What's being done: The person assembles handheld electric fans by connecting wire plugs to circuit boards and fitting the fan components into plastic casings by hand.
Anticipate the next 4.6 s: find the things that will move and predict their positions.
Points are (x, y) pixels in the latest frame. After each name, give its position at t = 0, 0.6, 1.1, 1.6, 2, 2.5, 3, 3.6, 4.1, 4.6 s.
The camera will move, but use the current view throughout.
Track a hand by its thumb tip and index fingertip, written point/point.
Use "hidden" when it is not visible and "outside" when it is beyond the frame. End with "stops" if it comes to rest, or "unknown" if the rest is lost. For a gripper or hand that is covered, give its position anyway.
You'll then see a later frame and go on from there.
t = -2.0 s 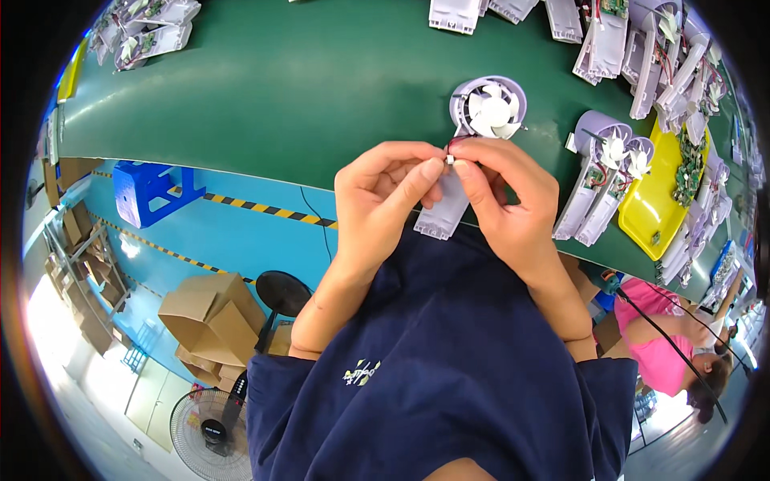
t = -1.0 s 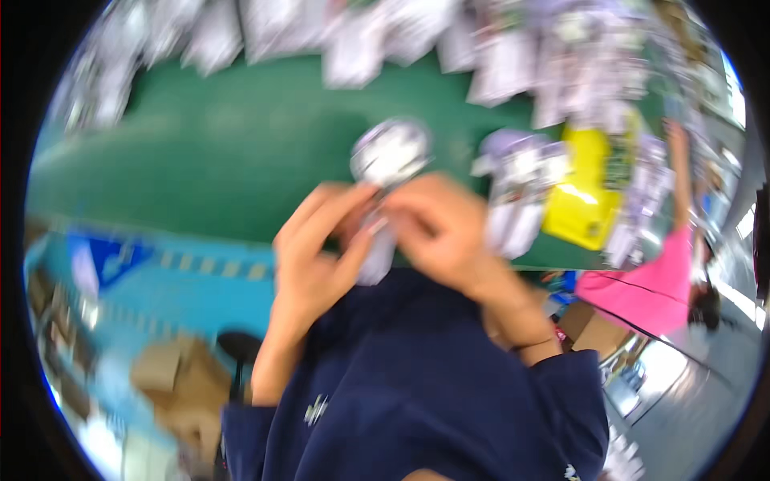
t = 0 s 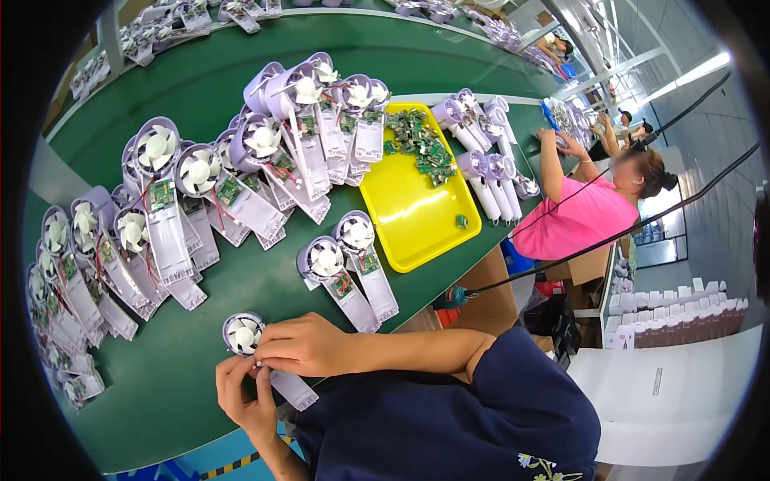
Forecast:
lavender handheld fan assembly: (263, 358) (277, 351) (285, 346) (290, 339) (288, 337) (287, 337) (287, 336) (285, 336) stops
left hand: (258, 367)/(250, 360) (267, 358)/(250, 348) (284, 360)/(261, 343) (300, 357)/(281, 342) (300, 356)/(281, 342) (300, 357)/(281, 342) (298, 354)/(281, 339) (293, 356)/(281, 343) stops
right hand: (268, 365)/(263, 357) (287, 341)/(274, 338) (300, 344)/(289, 343) (305, 343)/(294, 342) (303, 343)/(293, 344) (306, 348)/(294, 348) (305, 340)/(292, 340) (305, 344)/(290, 343) (302, 346)/(287, 343) (305, 344)/(279, 350)

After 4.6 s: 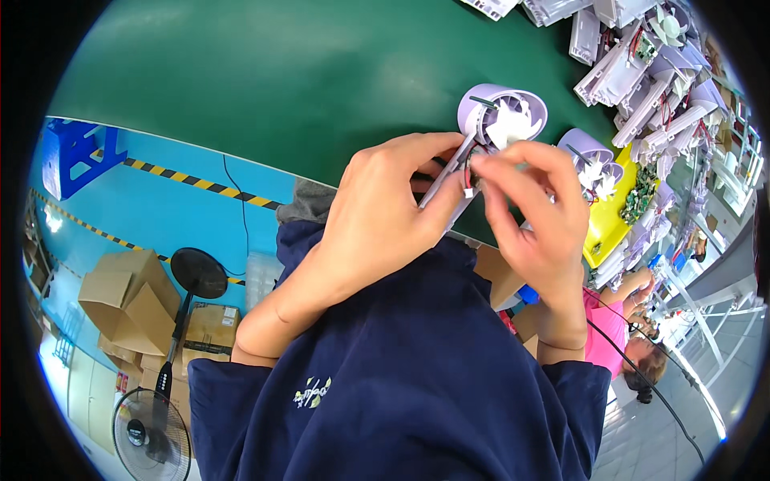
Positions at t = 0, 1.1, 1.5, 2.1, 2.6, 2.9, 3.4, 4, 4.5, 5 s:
lavender handheld fan assembly: (478, 153) (482, 152) (484, 145) (454, 121) (453, 87) (466, 85) (471, 85) stops
left hand: (456, 176)/(457, 144) (455, 165)/(465, 128) (470, 168)/(474, 150) (424, 128)/(415, 71) (442, 86)/(394, 43) (449, 82)/(401, 45) (456, 84)/(405, 44) (465, 86)/(419, 52) (464, 84)/(416, 48) (462, 84)/(418, 55)
right hand: (487, 184)/(478, 160) (500, 161)/(499, 147) (502, 163)/(497, 145) (493, 138)/(493, 127) (487, 93)/(495, 87) (510, 70)/(512, 62) (509, 76)/(504, 68) (511, 71)/(485, 49) (505, 69)/(508, 54) (503, 62)/(507, 54)

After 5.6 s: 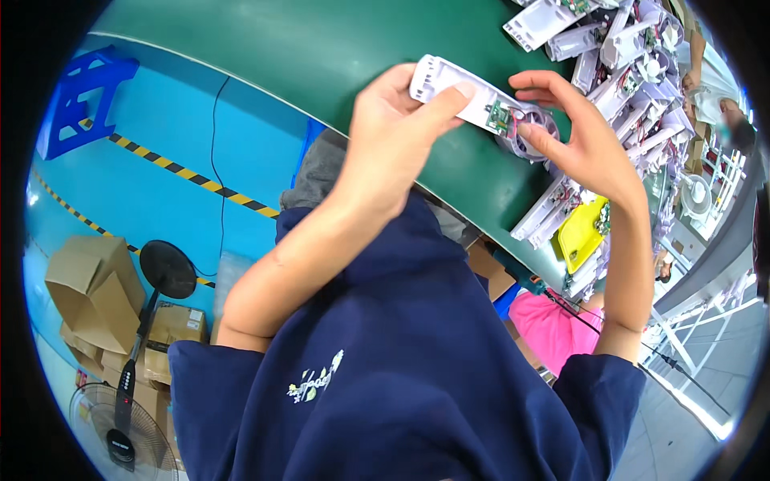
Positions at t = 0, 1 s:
lavender handheld fan assembly: (493, 113) (477, 159)
left hand: (467, 86)/(457, 75) (457, 155)/(453, 139)
right hand: (525, 121)/(517, 84) (488, 166)/(483, 141)

